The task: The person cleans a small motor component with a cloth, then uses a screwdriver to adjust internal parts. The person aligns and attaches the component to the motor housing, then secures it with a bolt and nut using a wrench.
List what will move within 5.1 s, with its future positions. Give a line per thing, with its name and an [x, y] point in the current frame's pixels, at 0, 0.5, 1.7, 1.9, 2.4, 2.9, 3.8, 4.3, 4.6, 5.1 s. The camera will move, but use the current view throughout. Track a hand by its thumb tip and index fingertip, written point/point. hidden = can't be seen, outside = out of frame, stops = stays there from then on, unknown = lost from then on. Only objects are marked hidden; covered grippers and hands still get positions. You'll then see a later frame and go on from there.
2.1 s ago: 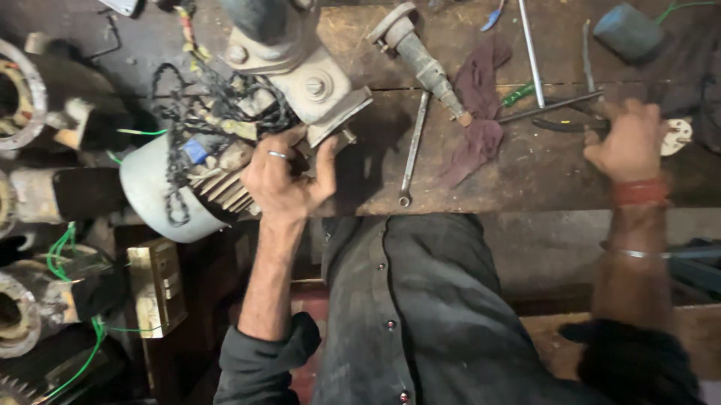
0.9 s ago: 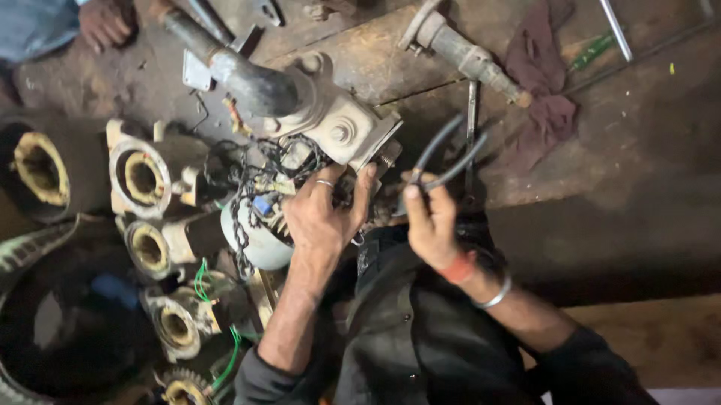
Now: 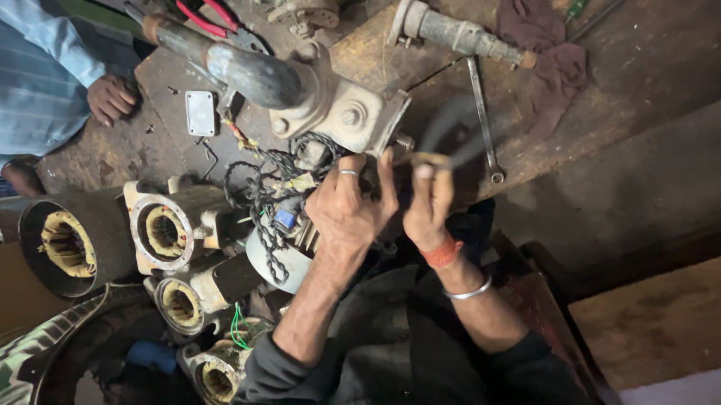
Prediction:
black-handled pliers: [442, 146] [434, 149] [683, 73] stops
flanged metal pipe fitting: [458, 35] [458, 35] [474, 73] [503, 128] [448, 240] [464, 226] [439, 212] [437, 207] [432, 210] [440, 212]
pump motor with elbow pipe: [310, 174] [310, 174] [310, 174] [310, 174] [310, 174] [310, 174] [329, 184] [327, 185] stops
left hand: [387, 153]/[365, 163] [392, 163]/[369, 172] [414, 213]/[394, 199] [430, 251]/[406, 237] [418, 230]/[386, 206] [433, 207]/[454, 189] [409, 185]/[428, 167] [407, 189]/[427, 173] [409, 190]/[425, 201] [401, 189]/[418, 191]
right hand: [416, 169]/[405, 161] [414, 172]/[405, 164] [452, 88]/[465, 53] [471, 140]/[496, 107] [458, 225]/[438, 228] [466, 174]/[439, 197] [444, 184]/[432, 194] [448, 182]/[448, 175] [430, 162]/[430, 154] [435, 154]/[430, 163]

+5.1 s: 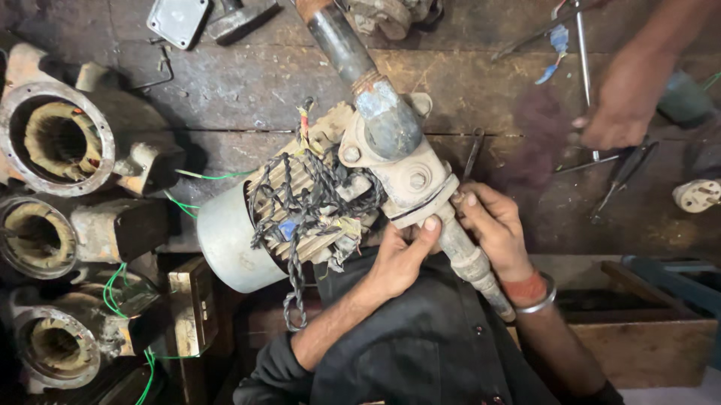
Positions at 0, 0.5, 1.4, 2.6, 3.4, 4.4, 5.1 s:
pump motor with elbow pipe: [327, 191] [324, 187] [323, 196] [320, 200] [323, 196] [318, 203] [316, 202]
left hand: [433, 223]/[443, 225] [423, 209]/[439, 206] [427, 212]/[430, 194] [439, 212]/[435, 189] [445, 217]/[436, 185] [430, 207]/[428, 187] [441, 213]/[432, 185]
right hand: [467, 194]/[454, 198] [462, 192]/[457, 192] [464, 192]/[463, 186] [460, 201]/[459, 194] [466, 199]/[468, 192] [464, 202]/[461, 198] [460, 207]/[461, 200]

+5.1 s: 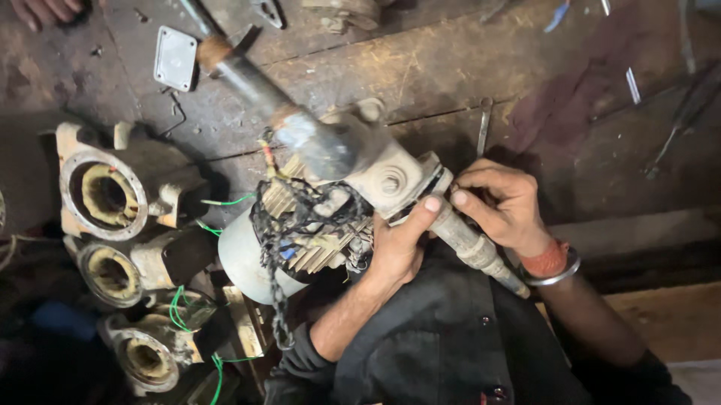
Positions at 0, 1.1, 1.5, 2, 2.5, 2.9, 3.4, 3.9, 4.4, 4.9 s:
flanged metal pipe fitting: [466, 240] [471, 231] [469, 211] [477, 209] [481, 227] [483, 225] [471, 226] [457, 225] [456, 227] [460, 223]
pump motor with elbow pipe: [319, 205] [331, 200] [330, 185] [324, 179] [333, 185] [333, 187] [324, 195] [316, 201] [320, 196] [325, 188]
small metal nut: [454, 189] [460, 176] [454, 166] [456, 168] [465, 173] [464, 168] [459, 170] [449, 174] hidden hidden
left hand: [434, 203]/[427, 175] [415, 215]/[425, 194] [422, 198]/[436, 188] [418, 198]/[433, 186] [411, 214]/[423, 193] [417, 202]/[421, 179] [425, 192]/[427, 172] [419, 189]/[420, 167] [421, 183]/[425, 164] [426, 177]/[431, 164]
right hand: [455, 194]/[457, 186] [462, 193]/[457, 149] [460, 181]/[450, 139] [459, 178]/[468, 154] [465, 178]/[471, 163] [470, 166]/[468, 159] [462, 167]/[461, 168] [450, 168]/[449, 177] [450, 175]/[452, 177] [454, 168]/[458, 177]

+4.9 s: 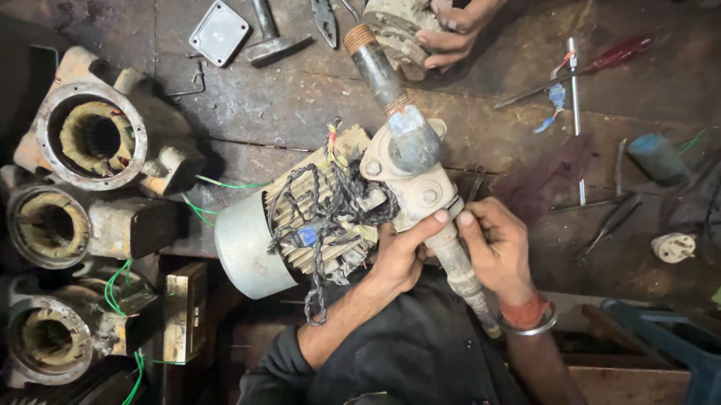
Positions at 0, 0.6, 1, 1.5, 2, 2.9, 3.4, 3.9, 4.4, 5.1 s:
flanged metal pipe fitting: [456, 264] [454, 266] [455, 264] [452, 266] [454, 265] [453, 264] [464, 266] [469, 254] stops
maroon cloth rag: [543, 182] [543, 182] [543, 182] [543, 182] [543, 182] [543, 182] [548, 185] [623, 188] stops
left hand: [438, 218]/[441, 207] [439, 219]/[441, 207] [437, 217]/[440, 205] [438, 215]/[438, 204] [439, 216]/[440, 204] [443, 235]/[442, 209] [442, 258]/[444, 215] [450, 294]/[444, 257] [457, 293]/[465, 271] [431, 275]/[450, 262]
right hand: [464, 216]/[462, 224] [467, 214]/[461, 220] [464, 216]/[459, 221] [465, 219]/[460, 221] [466, 211]/[457, 222] [461, 212]/[453, 218] [541, 190]/[563, 170] [533, 199]/[529, 176] [505, 298]/[522, 280] [526, 329]/[540, 325]

